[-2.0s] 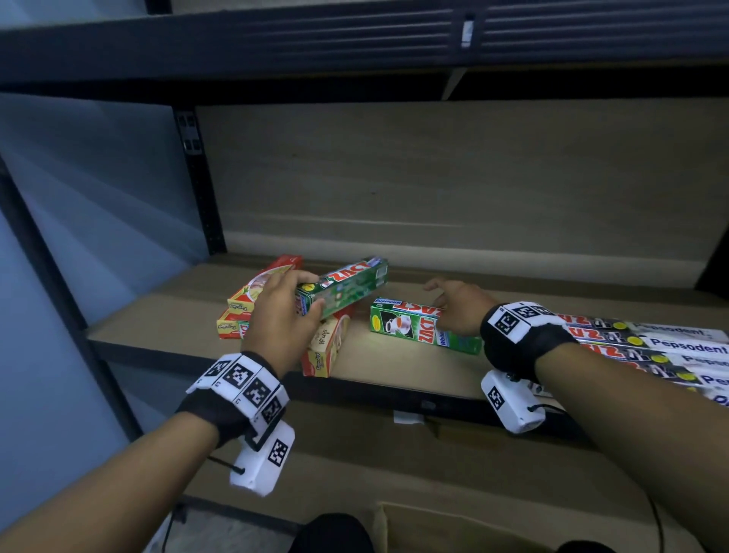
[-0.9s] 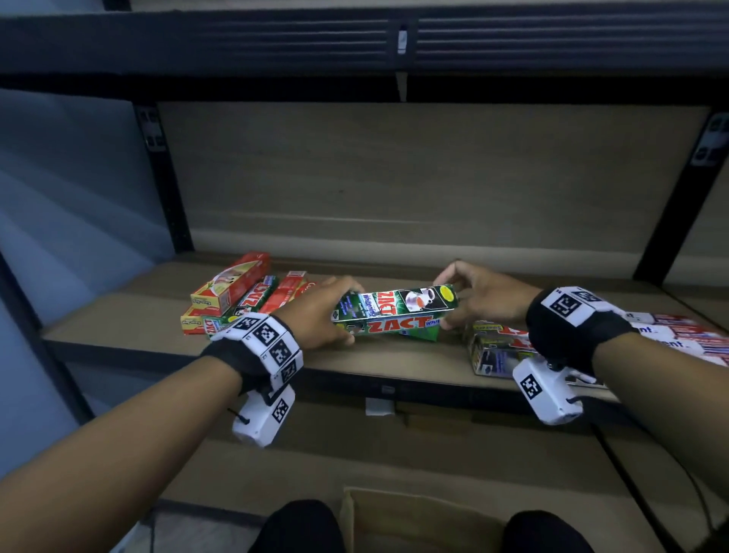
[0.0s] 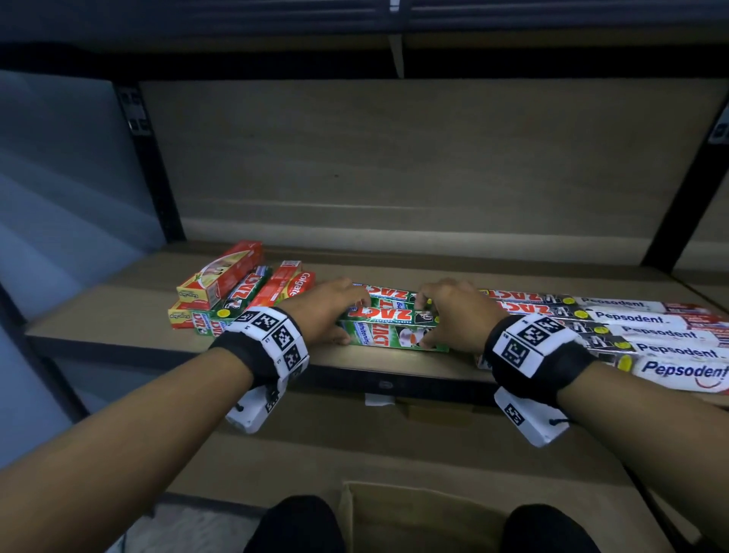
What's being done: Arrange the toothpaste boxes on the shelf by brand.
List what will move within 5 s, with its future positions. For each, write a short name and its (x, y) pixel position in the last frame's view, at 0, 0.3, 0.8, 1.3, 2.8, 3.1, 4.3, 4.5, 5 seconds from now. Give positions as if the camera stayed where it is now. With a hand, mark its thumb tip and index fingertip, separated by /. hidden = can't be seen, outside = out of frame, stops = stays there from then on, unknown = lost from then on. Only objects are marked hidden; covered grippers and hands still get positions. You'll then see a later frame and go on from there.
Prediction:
green Zact toothpaste box: (392, 328) (394, 328) (398, 320) (409, 315) (426, 313) stops
green Zact toothpaste box: (390, 296) (391, 295) (395, 292) (410, 290) (415, 286) stops
red and yellow Colgate box: (275, 284) (275, 284) (275, 284) (275, 284) (275, 284) (270, 298) (255, 315) (244, 305) (147, 261)
red and yellow Colgate box: (297, 285) (297, 285) (297, 285) hidden (280, 313) (281, 314) (286, 319) (268, 303) (184, 249)
left hand: (352, 338)/(369, 301) (353, 339)/(372, 281) (358, 331)/(374, 283) (374, 325)/(389, 279) (252, 391)/(261, 301) (255, 387)/(262, 307) (262, 358)/(256, 324) (253, 350)/(247, 317) (161, 304)/(143, 269)
right hand: (420, 345)/(419, 311) (425, 344)/(411, 296) (440, 333)/(412, 293) (463, 323)/(427, 289) (259, 371)/(266, 312) (269, 356)/(260, 324) (297, 328)/(306, 316) (275, 328)/(287, 316) (199, 279)/(214, 270)

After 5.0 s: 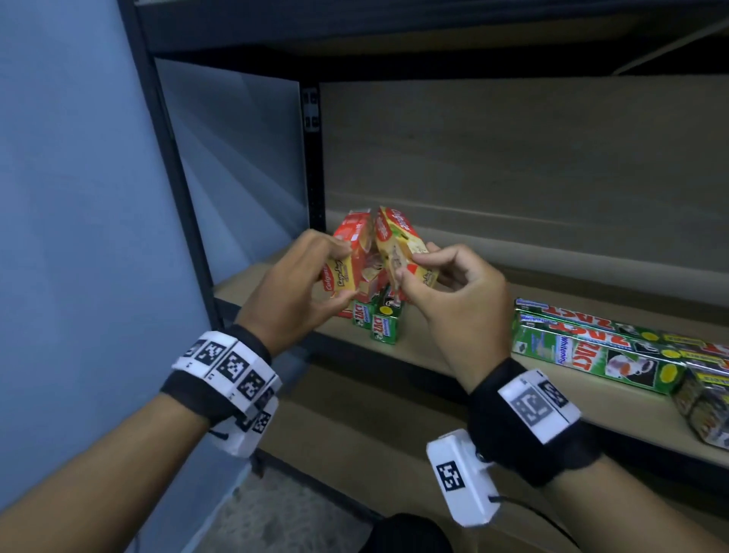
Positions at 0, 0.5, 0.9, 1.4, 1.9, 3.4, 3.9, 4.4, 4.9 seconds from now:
green Zact toothpaste box: (388, 303) (388, 303) (388, 303) (388, 303) hidden (377, 284) (417, 303) (449, 322) (507, 350)
green Zact toothpaste box: (379, 324) (379, 324) (379, 324) (379, 324) (379, 324) (379, 324) (386, 282) (404, 301) (458, 354)
red and yellow Colgate box: (377, 267) (377, 267) (377, 267) (377, 267) (373, 268) (320, 257) (322, 271) stops
red and yellow Colgate box: (347, 251) (287, 280) (282, 296) (290, 288) (290, 280) (291, 292) stops
red and yellow Colgate box: (402, 245) (311, 277) (309, 293) (311, 292) (309, 313) stops
left hand: (353, 294)/(345, 258) (295, 313)/(289, 283) (279, 342)/(278, 315) (291, 325)/(294, 301) (303, 316)/(304, 298) (350, 297)/(352, 262) (377, 320)/(375, 298) (396, 346)/(405, 312) (465, 356)/(485, 337)
right hand: (402, 276)/(418, 269) (296, 299)/(308, 296) (291, 322)/(301, 319) (312, 302)/(304, 301) (353, 301)/(349, 270) (364, 313)/(365, 293) (410, 336)/(413, 323) (465, 348)/(466, 343) (537, 371)/(523, 348)

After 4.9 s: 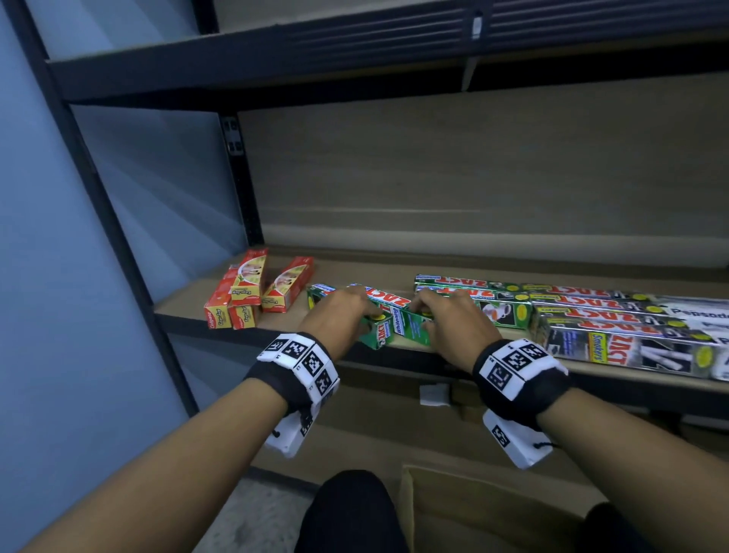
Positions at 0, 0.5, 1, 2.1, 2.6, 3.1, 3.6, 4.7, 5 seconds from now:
green Zact toothpaste box: (399, 311) (434, 316) (418, 308) (459, 302) (470, 304) stops
green Zact toothpaste box: (351, 316) (398, 331) (390, 325) (458, 330) (471, 331) stops
left hand: (369, 322)/(385, 306) (388, 326)/(410, 300) (354, 326)/(366, 292) (419, 335)/(423, 298) (436, 338)/(441, 301) (428, 318)/(426, 288) (302, 307)/(291, 286) (256, 308)/(258, 278) (267, 317)/(278, 292)
right hand: (423, 324)/(410, 308) (458, 311)/(453, 322) (458, 301)/(449, 315) (493, 344)/(484, 301) (513, 344)/(503, 305) (487, 324)/(484, 297) (336, 316)/(333, 297) (276, 313)/(276, 295) (300, 319)/(303, 303)

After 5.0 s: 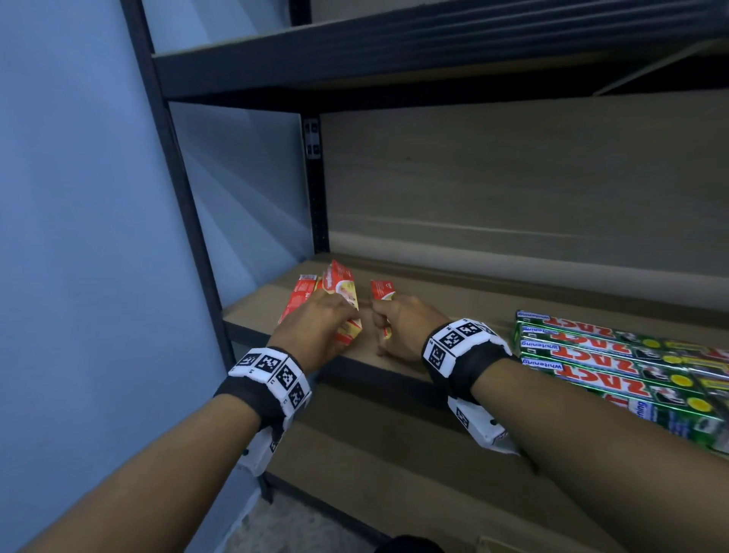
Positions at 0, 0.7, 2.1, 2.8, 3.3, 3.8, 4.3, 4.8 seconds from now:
red and yellow Colgate box: (342, 299) (372, 331) (421, 336) (427, 326) (452, 326) (458, 327) (455, 328) hidden
red and yellow Colgate box: (383, 306) (417, 320) (431, 311) (429, 302) (451, 303) (457, 304) (451, 301) hidden
left hand: (344, 343)/(358, 316) (380, 369)/(396, 343) (413, 327)/(424, 312) (382, 326)/(398, 285) (409, 326)/(420, 290) (413, 325)/(427, 293) (401, 320)/(410, 294) (342, 334)/(323, 313)
right hand: (380, 350)/(385, 332) (444, 337)/(431, 315) (450, 313)/(464, 323) (479, 344)/(462, 309) (507, 339)/(476, 307) (512, 341)/(482, 309) (487, 321)/(481, 304) (376, 332)/(369, 315)

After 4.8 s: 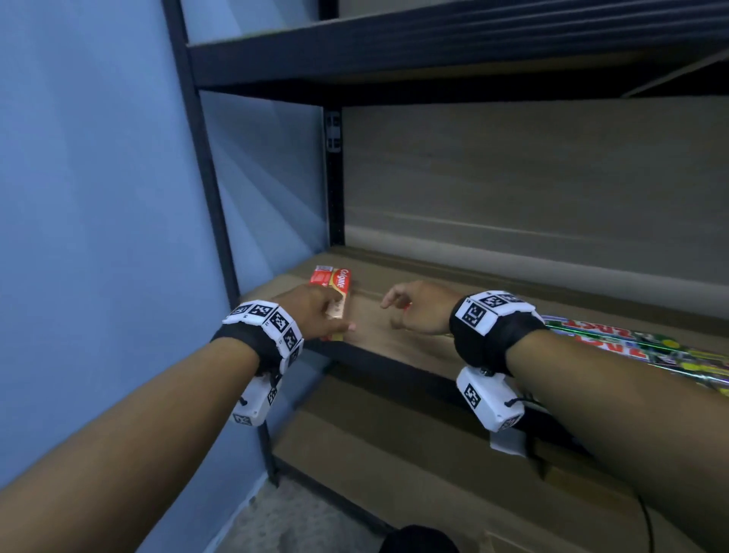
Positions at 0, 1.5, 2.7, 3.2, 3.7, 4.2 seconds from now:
red and yellow Colgate box: (320, 285) (351, 324) (401, 343) (427, 294) (418, 311) (425, 354)
red and yellow Colgate box: (338, 296) (380, 323) (457, 343) (462, 328) stops
left hand: (355, 325)/(337, 304) (351, 343)/(366, 322) (402, 358)/(414, 322) (434, 301)/(427, 269) (399, 296)/(386, 242) (371, 347)/(376, 320)
right hand: (389, 324)/(383, 308) (391, 347)/(385, 333) (486, 365)/(489, 343) (467, 355)/(460, 307) (438, 344)/(441, 320) (459, 330)/(456, 322)

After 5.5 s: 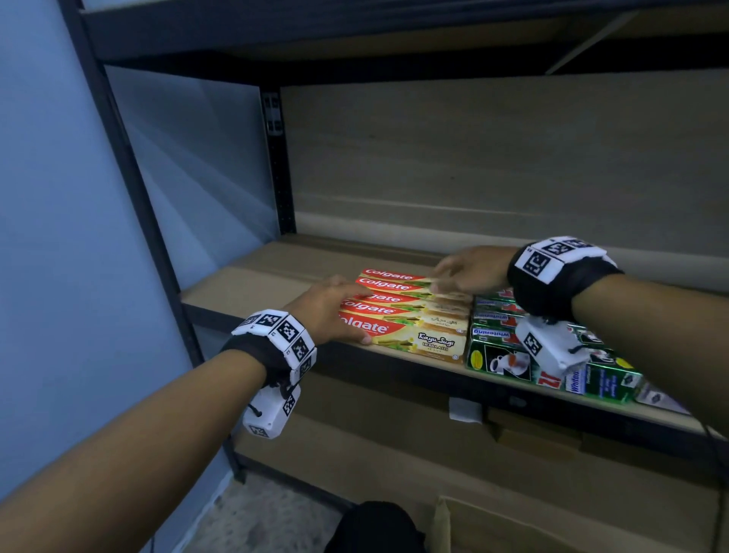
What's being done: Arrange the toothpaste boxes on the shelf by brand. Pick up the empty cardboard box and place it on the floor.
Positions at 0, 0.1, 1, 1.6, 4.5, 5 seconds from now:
open brown cardboard box: (501, 530) (501, 530) (501, 530) (501, 530) outside outside
left hand: (369, 340)/(370, 290) (375, 340)/(382, 292) (374, 340)/(387, 292) (396, 342)/(405, 304) outside outside
right hand: (427, 287)/(430, 274) (430, 279)/(431, 263) (436, 299)/(423, 282) (495, 318)/(475, 307) outside unknown

